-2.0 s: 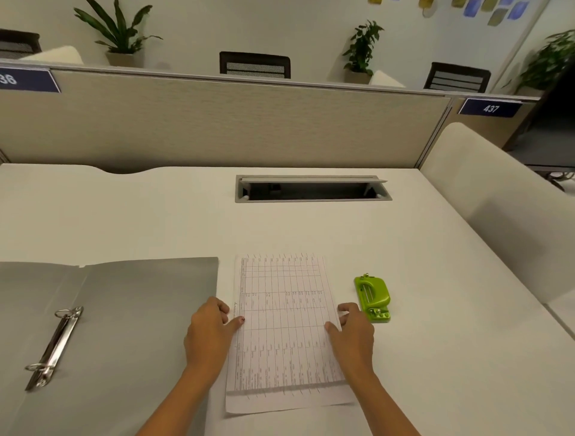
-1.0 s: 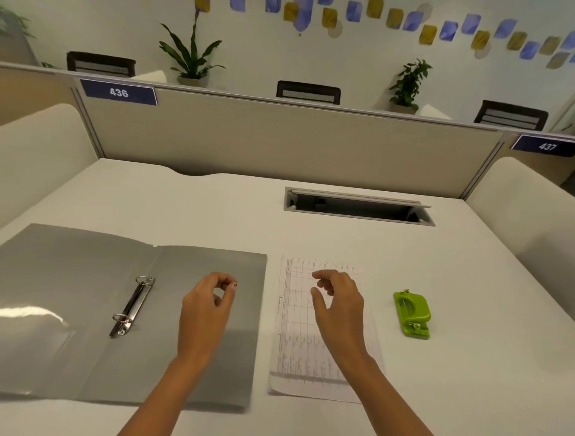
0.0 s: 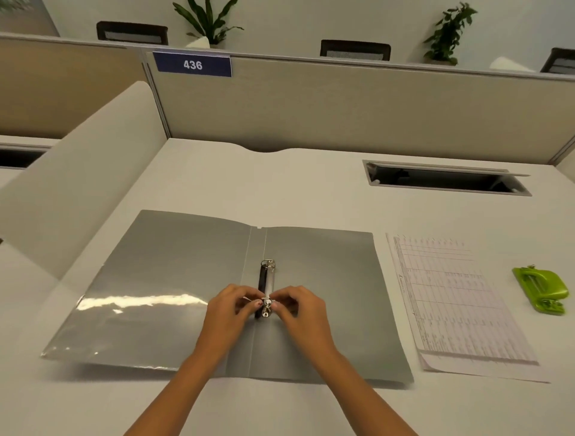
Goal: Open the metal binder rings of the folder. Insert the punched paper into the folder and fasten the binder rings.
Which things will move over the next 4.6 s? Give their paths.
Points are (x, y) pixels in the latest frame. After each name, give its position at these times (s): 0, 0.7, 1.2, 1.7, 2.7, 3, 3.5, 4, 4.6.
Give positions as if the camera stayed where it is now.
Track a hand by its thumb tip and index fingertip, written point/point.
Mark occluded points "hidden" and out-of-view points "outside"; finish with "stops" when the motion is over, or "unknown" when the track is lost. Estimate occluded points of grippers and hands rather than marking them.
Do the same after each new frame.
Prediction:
stack of printed paper sheets: (456, 298) (456, 298) (456, 298) (456, 298) (456, 298) (451, 298) (451, 296) (471, 280) (497, 239)
left hand: (259, 301)/(263, 294) (258, 300)/(261, 299) (253, 299)/(259, 300) (257, 290)/(260, 289) (443, 312)/(430, 283) (441, 333)/(427, 290) (436, 336)/(425, 294) (432, 284)/(403, 263) (450, 257)/(444, 240)
right hand: (273, 303)/(270, 298) (274, 289)/(266, 302) (278, 287)/(271, 304) (293, 284)/(287, 285) (505, 312)/(514, 301) (498, 316)/(528, 315) (497, 282)/(488, 294) (532, 283)/(527, 272) (523, 278)/(532, 274)

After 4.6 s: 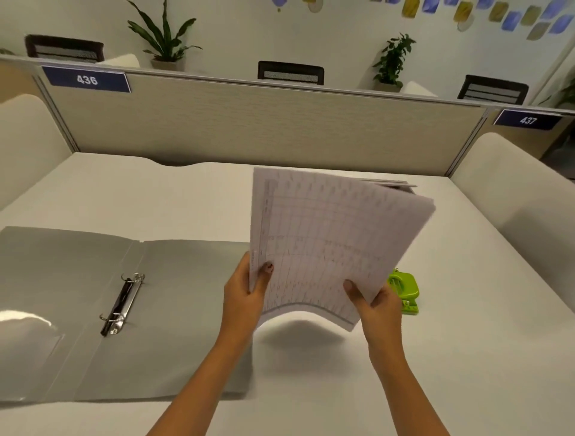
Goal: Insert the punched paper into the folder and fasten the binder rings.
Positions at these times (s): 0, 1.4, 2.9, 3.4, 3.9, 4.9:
stack of printed paper sheets: (325, 245) (198, 280) (190, 298) (191, 298) (186, 299) (183, 303)
left hand: (269, 263)/(269, 248) (113, 266)/(118, 263) (135, 283)/(139, 281) (134, 282)/(131, 287) (117, 306)/(117, 311) (115, 313)/(111, 319)
right hand: (345, 281)/(353, 277) (220, 287)/(227, 278) (212, 289)/(220, 281) (214, 292)/(223, 284) (213, 294)/(222, 286) (207, 300)/(219, 292)

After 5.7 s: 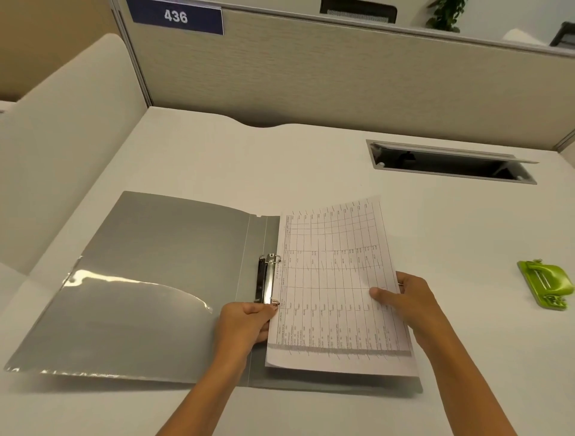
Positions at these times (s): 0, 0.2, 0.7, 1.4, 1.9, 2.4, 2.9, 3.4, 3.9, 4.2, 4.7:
left hand: (273, 306)/(275, 310) (274, 306)/(274, 310) (275, 306)/(276, 312) (258, 302)/(258, 309) (260, 307)/(256, 302) (279, 301)/(254, 279) (287, 296)/(241, 272) (279, 296)/(246, 278) (271, 280)/(259, 277) (268, 285)/(258, 285) (268, 277)/(263, 274)
right hand: (370, 286)/(376, 277) (366, 293)/(376, 278) (326, 288)/(338, 263) (283, 300)/(303, 267) (265, 321)/(285, 282) (295, 277)/(299, 252) stops

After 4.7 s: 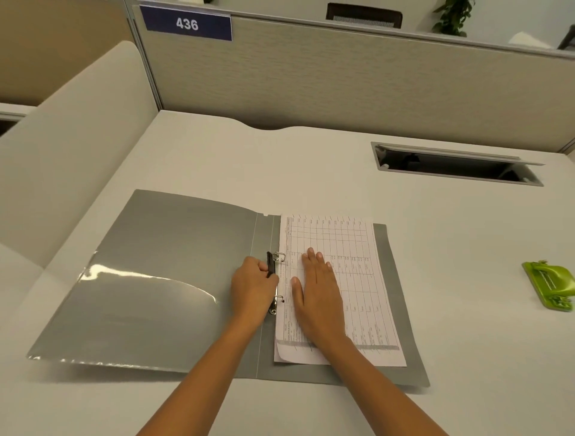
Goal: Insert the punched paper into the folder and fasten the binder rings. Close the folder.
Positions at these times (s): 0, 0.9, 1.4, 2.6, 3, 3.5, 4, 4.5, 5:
left hand: (273, 273)/(268, 270) (292, 311)/(277, 247) (288, 306)/(278, 247) (290, 304)/(282, 251) (294, 283)/(278, 247) (294, 284)/(281, 247) (293, 281)/(282, 247) (316, 273)/(319, 263) (334, 282)/(343, 288)
right hand: (297, 277)/(306, 252) (300, 280)/(296, 264) (289, 290)/(289, 264) (294, 286)/(292, 266) (347, 299)/(375, 285) (357, 324)/(393, 308) (373, 310)/(393, 297) (352, 295)/(360, 295) (337, 300)/(342, 279)

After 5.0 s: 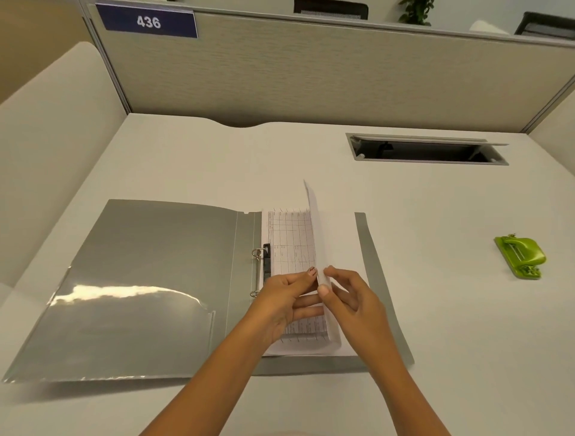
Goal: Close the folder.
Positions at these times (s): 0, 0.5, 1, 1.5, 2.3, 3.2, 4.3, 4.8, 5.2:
stack of printed paper sheets: (314, 277) (316, 275) (314, 277) (322, 275) (287, 266) (276, 283) (279, 277) stops
left hand: (317, 271)/(326, 277) (298, 267)/(304, 270) (297, 254)/(305, 259) (285, 262)/(293, 257) (226, 225)/(231, 239) (196, 244)/(194, 250) (219, 218)/(216, 227) (203, 231)/(203, 241) (205, 230)/(208, 237)
right hand: (320, 289)/(324, 268) (347, 286)/(358, 269) (352, 265)/(345, 276) (352, 261)/(358, 257) (206, 257)/(205, 233) (344, 299)/(381, 296) (217, 266)/(217, 257) (353, 278)/(355, 268) (360, 294)/(375, 288)

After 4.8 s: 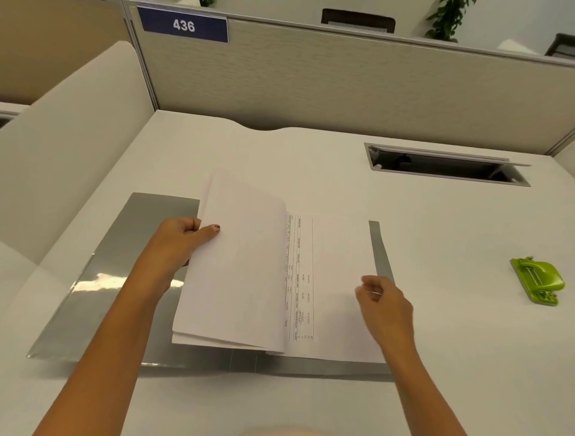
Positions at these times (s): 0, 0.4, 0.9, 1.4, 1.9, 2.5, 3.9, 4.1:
stack of printed paper sheets: (286, 279) (287, 279) (266, 265) (250, 259) (263, 261) (326, 283) (333, 285) (333, 285)
left hand: (219, 225)/(219, 236) (222, 224)/(224, 232) (228, 221)/(235, 227) (241, 206)/(238, 229) (252, 212)/(256, 233) (296, 249)/(289, 220) (282, 280)/(267, 241) (274, 277)/(255, 241)
right hand: (362, 286)/(365, 276) (367, 302)/(384, 299) (297, 248)/(301, 247) (236, 253)/(234, 240) (275, 235)/(275, 228) (345, 255)/(344, 255) (292, 279)/(307, 251) (291, 286)/(302, 256)

